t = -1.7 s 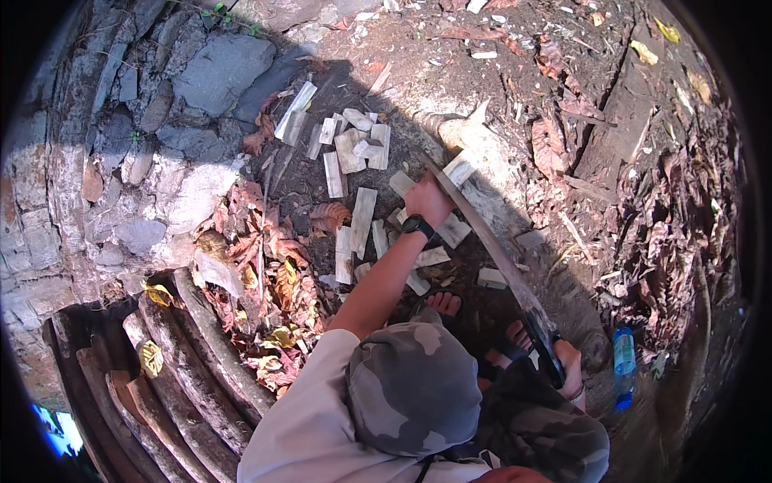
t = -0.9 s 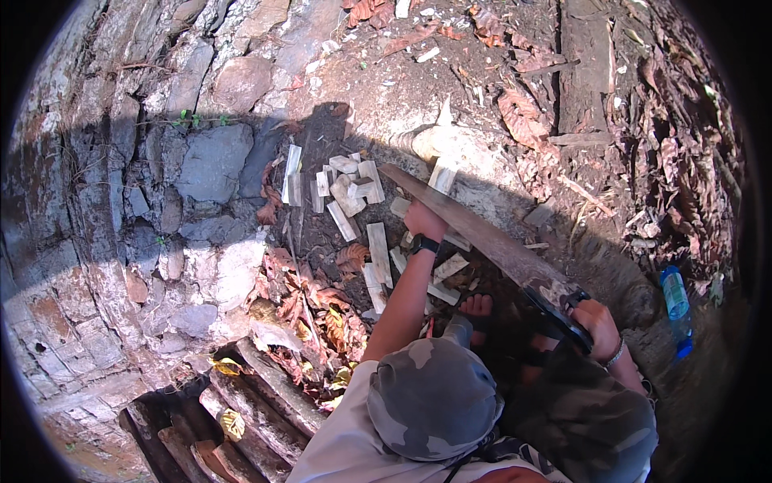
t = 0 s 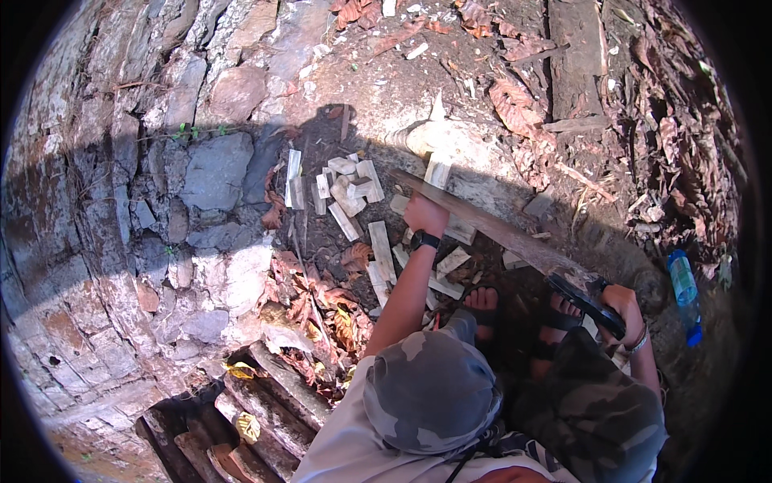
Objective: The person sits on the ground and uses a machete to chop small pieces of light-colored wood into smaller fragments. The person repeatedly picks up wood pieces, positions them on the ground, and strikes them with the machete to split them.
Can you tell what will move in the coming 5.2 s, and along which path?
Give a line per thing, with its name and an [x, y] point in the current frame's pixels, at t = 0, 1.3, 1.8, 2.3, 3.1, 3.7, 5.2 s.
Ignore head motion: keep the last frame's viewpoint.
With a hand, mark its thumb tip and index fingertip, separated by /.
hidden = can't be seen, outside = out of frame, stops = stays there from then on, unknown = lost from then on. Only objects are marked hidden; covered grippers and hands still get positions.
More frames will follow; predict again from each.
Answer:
hand saw with black handle: [516, 244] [523, 243] [517, 238] [491, 223] [511, 237] [505, 233] [462, 219]
long pale wood slat: [434, 179] [442, 181] [441, 180] [443, 178] [442, 179] [445, 180] [451, 184]
right hand: [596, 327]/[607, 314] [593, 332]/[604, 328] [590, 328]/[599, 321] [571, 308]/[579, 304] [585, 325]/[597, 317] [576, 318]/[586, 312] [531, 311]/[541, 299]

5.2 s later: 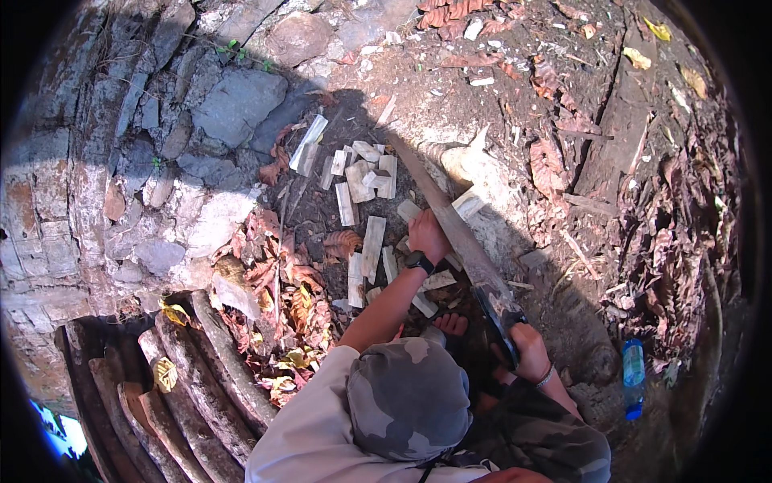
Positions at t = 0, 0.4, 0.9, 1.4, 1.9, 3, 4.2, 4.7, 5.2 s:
hand saw with black handle: [464, 245] [482, 245] [488, 256] [473, 243] [462, 231] [506, 243] [558, 244] stops
long pale wood slat: [460, 210] [452, 196] [442, 192] [446, 192] [453, 193] [466, 204] [440, 167] [426, 174] [418, 184]
left hand: [451, 229]/[441, 218] [451, 218]/[436, 207] [439, 212]/[424, 199] [442, 217]/[428, 203] [447, 217]/[435, 202] [458, 223]/[449, 208] [434, 200]/[435, 193] [437, 187]/[436, 187] [433, 191]/[422, 195]
right hand: [498, 349]/[510, 341] [531, 343]/[546, 340] [542, 358]/[557, 356] [520, 346]/[533, 339] [505, 331]/[518, 318] [530, 341]/[539, 314] [550, 330]/[561, 329] [545, 332]/[551, 339] [547, 330]/[554, 340]

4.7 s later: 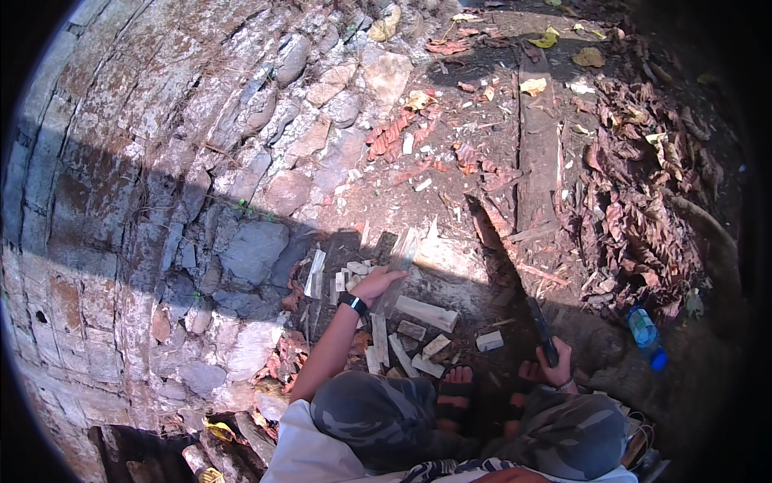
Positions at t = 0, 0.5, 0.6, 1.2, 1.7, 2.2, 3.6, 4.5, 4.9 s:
hand saw with black handle: [521, 280] [522, 279] [517, 280] [521, 281] [522, 280] [522, 280] [522, 265] [464, 306] [471, 314]
long pale wood slat: [397, 268] [398, 279] [393, 271] [389, 253] [385, 252] [405, 262] [430, 275] [435, 282] [435, 285]
left hand: [405, 274]/[408, 275] [408, 279]/[404, 287] [399, 286]/[392, 289] [407, 267]/[401, 270] [406, 276]/[390, 279] [413, 279]/[397, 281] [433, 294]/[415, 292] [436, 300]/[420, 299] [435, 303]/[419, 299]
right hand: [541, 348]/[549, 351] [543, 346]/[553, 351] [539, 347]/[549, 351] [541, 349]/[550, 352] [540, 347]/[549, 351] [540, 348]/[550, 351] [576, 347]/[585, 332] [527, 369]/[523, 362] [537, 373]/[535, 365]

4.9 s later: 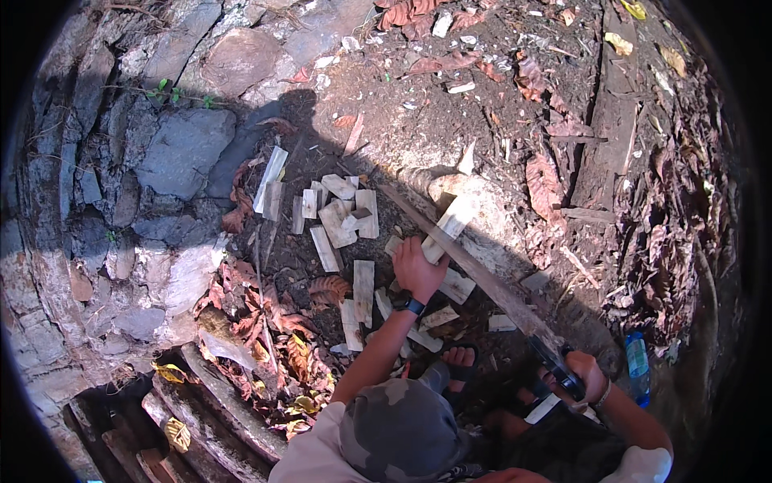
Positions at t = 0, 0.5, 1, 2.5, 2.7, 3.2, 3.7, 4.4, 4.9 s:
long pale wood slat: [446, 229] [447, 226] [448, 218] [447, 220] [445, 224] [443, 213] stops
left hand: [442, 253]/[423, 244] [439, 250]/[422, 240] [444, 241]/[425, 231] [444, 243]/[427, 236] [442, 242]/[424, 235] [446, 238]/[427, 228] [447, 239]/[428, 229] [444, 238]/[427, 229] [444, 235]/[423, 224]
right hand: [554, 387]/[556, 379] [531, 402]/[540, 394] [506, 409]/[521, 396] [531, 393]/[542, 384] [533, 390]/[540, 384] [556, 396]/[563, 391] [553, 395]/[565, 393] [554, 387]/[562, 381] [560, 387]/[571, 383]

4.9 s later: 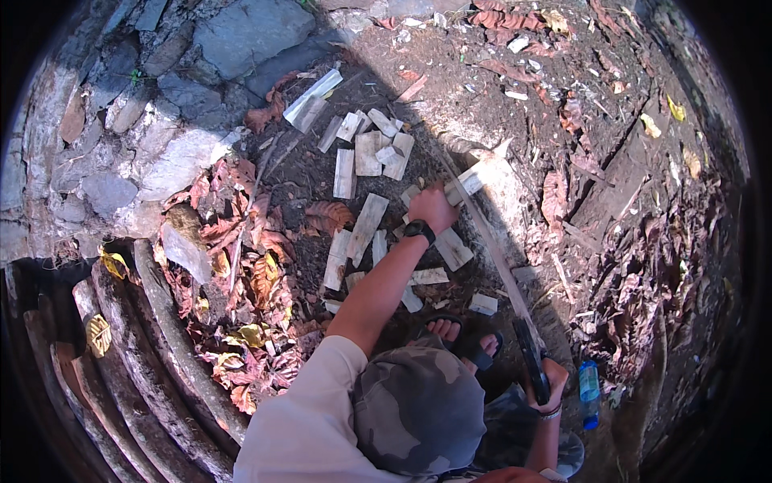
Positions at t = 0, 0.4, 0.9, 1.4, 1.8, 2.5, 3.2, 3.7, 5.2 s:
hand saw with black handle: [498, 262] [488, 246] [489, 253] [479, 230] [496, 271] [492, 258] [501, 277] [502, 278] [478, 234]
right hand: [526, 379]/[537, 378] [519, 356]/[525, 355] [517, 361]/[524, 360] [503, 338]/[513, 338] [517, 384]/[522, 381] [517, 366]/[526, 366] [520, 393]/[526, 390] [522, 388]/[528, 387] [500, 341]/[511, 343]

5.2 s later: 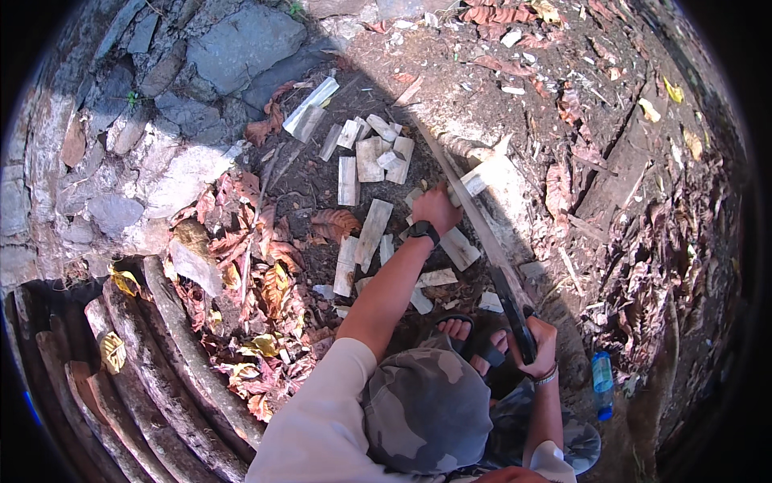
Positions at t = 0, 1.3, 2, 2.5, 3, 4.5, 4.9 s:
hand saw with black handle: [482, 233] [506, 281] [492, 266] [497, 257] [488, 241] [504, 278] [501, 269]
right hand: [511, 339]/[522, 340] [530, 394]/[537, 391] [510, 381]/[522, 382] [520, 359]/[534, 359] [513, 346]/[525, 346] [526, 395]/[531, 392] [524, 385]/[532, 384]

